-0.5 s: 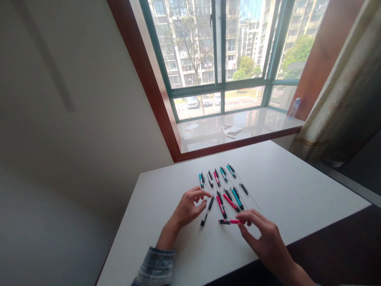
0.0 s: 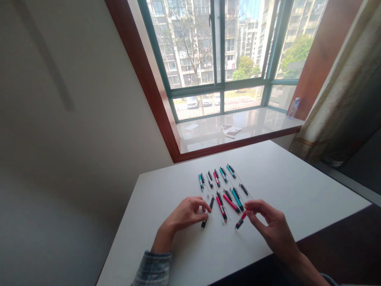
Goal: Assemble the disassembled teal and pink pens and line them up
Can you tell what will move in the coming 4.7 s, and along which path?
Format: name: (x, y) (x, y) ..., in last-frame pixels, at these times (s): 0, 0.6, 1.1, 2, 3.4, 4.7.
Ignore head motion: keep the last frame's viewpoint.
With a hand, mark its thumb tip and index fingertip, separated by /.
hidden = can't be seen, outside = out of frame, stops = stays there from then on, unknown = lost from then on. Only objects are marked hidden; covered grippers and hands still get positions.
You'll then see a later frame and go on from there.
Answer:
pink pen barrel with black end: (241, 220) (238, 226) (239, 226) (239, 227) (228, 202) (214, 195)
white pen barrel with black end: (205, 220) (211, 217) (213, 215) stops
left hand: (208, 217)/(212, 215) (214, 215)/(214, 213) (210, 215)/(218, 208) (206, 201)/(211, 188) (217, 200)/(217, 191) (210, 195)/(208, 192)
right hand: (248, 213)/(246, 206) (244, 214)/(241, 211) (245, 214)/(243, 211) (244, 214)/(242, 213) (238, 205)/(237, 206) (253, 199)/(251, 197)

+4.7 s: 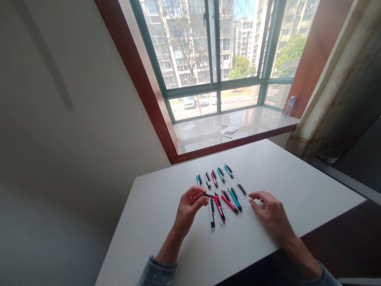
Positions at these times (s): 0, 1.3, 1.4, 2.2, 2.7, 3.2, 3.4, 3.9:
pink pen barrel with black end: (212, 196) hidden hidden (246, 204) stops
left hand: (208, 197)/(206, 194) (210, 202)/(215, 201) stops
right hand: (251, 199)/(249, 197) (249, 205)/(247, 202) (254, 206)/(252, 202) (260, 212)/(250, 208) (256, 215)/(249, 211) (256, 214)/(251, 211) (255, 216)/(247, 208) (255, 217)/(248, 214)

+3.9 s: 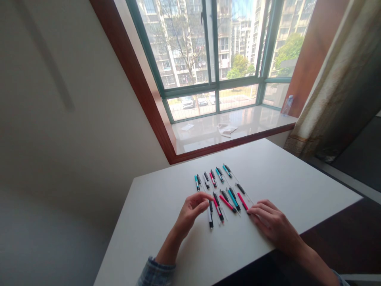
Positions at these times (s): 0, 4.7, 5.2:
pink pen barrel with black end: (243, 202) (239, 193) (239, 193)
left hand: (210, 201)/(213, 203) (166, 159)/(165, 157) (191, 178)/(189, 172)
right hand: (253, 217)/(246, 214) (237, 182)/(234, 177) (196, 163)/(195, 165)

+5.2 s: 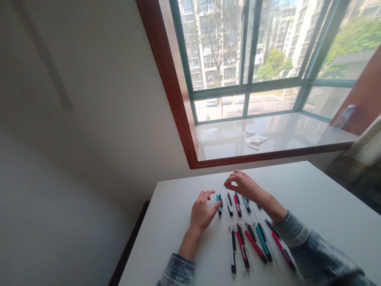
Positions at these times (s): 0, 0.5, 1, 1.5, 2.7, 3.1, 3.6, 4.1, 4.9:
left hand: (218, 202)/(216, 193) (220, 205)/(220, 194) (221, 206)/(221, 193) (223, 202)/(221, 192) (228, 202)/(229, 201) stops
right hand: (226, 187)/(225, 188) (220, 192)/(219, 194) (231, 183)/(230, 185) (248, 187)/(246, 188) (237, 199)/(234, 198) stops

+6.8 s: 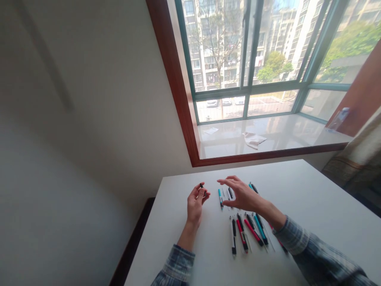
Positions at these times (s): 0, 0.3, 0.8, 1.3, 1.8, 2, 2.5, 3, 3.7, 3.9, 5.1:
teal pen barrel: (221, 198) (221, 198) (218, 196) (211, 197) (210, 194) stops
black pen section with metal tip: (201, 188) (203, 189) (203, 189) (207, 190) (208, 191) (209, 190) (208, 189) (211, 191) (213, 194) (213, 194) (210, 187)
thin pen refill: hidden hidden hidden hidden (228, 204) (228, 204) (228, 204) (228, 204) (228, 204) (228, 204) (221, 195)
left hand: (204, 188)/(204, 184) (207, 191)/(205, 187) (208, 190)/(205, 187) (211, 192)/(211, 189) (213, 192)/(211, 189) (214, 192)/(211, 190) (214, 191)/(211, 188) (215, 194)/(214, 190) (219, 196)/(217, 193) (219, 196)/(217, 193) (215, 190)/(213, 186)
right hand: (225, 204)/(218, 181) (224, 218)/(213, 184) (222, 207)/(210, 182) (217, 205)/(204, 182) (229, 193)/(228, 197) (229, 198)/(227, 200) (227, 198)/(224, 201) (225, 190)/(218, 191) (218, 189)/(217, 189) (218, 188)/(215, 187) (226, 195)/(226, 197)

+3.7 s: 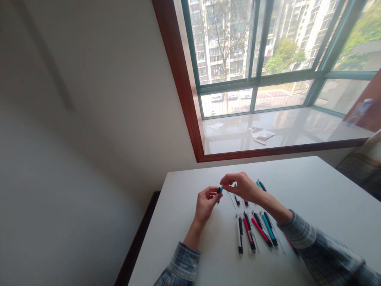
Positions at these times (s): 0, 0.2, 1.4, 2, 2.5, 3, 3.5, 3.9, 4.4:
teal pen barrel: (220, 193) (220, 193) (218, 191) (215, 190) (214, 191) (217, 192) (211, 186) stops
black pen section with metal tip: (218, 191) (218, 191) (214, 184) (211, 183) (210, 184) (215, 189) (207, 182) stops
thin pen refill: (232, 201) (232, 201) (226, 192) (224, 186) (222, 184) (222, 179) (208, 177) (203, 174) (204, 174)
left hand: (224, 193)/(222, 190) (224, 193)/(222, 191) (220, 187)/(218, 183) (216, 187)/(213, 184) (215, 187)/(213, 184) (221, 192)/(218, 187) (212, 186)/(210, 183) stops
right hand: (223, 186)/(222, 187) (223, 186)/(220, 185) (231, 192)/(231, 194) (229, 188)/(229, 189) (226, 184)/(222, 182) (225, 173)/(227, 175) (222, 182)/(218, 183) (224, 197)/(213, 197) (221, 197)/(218, 200)

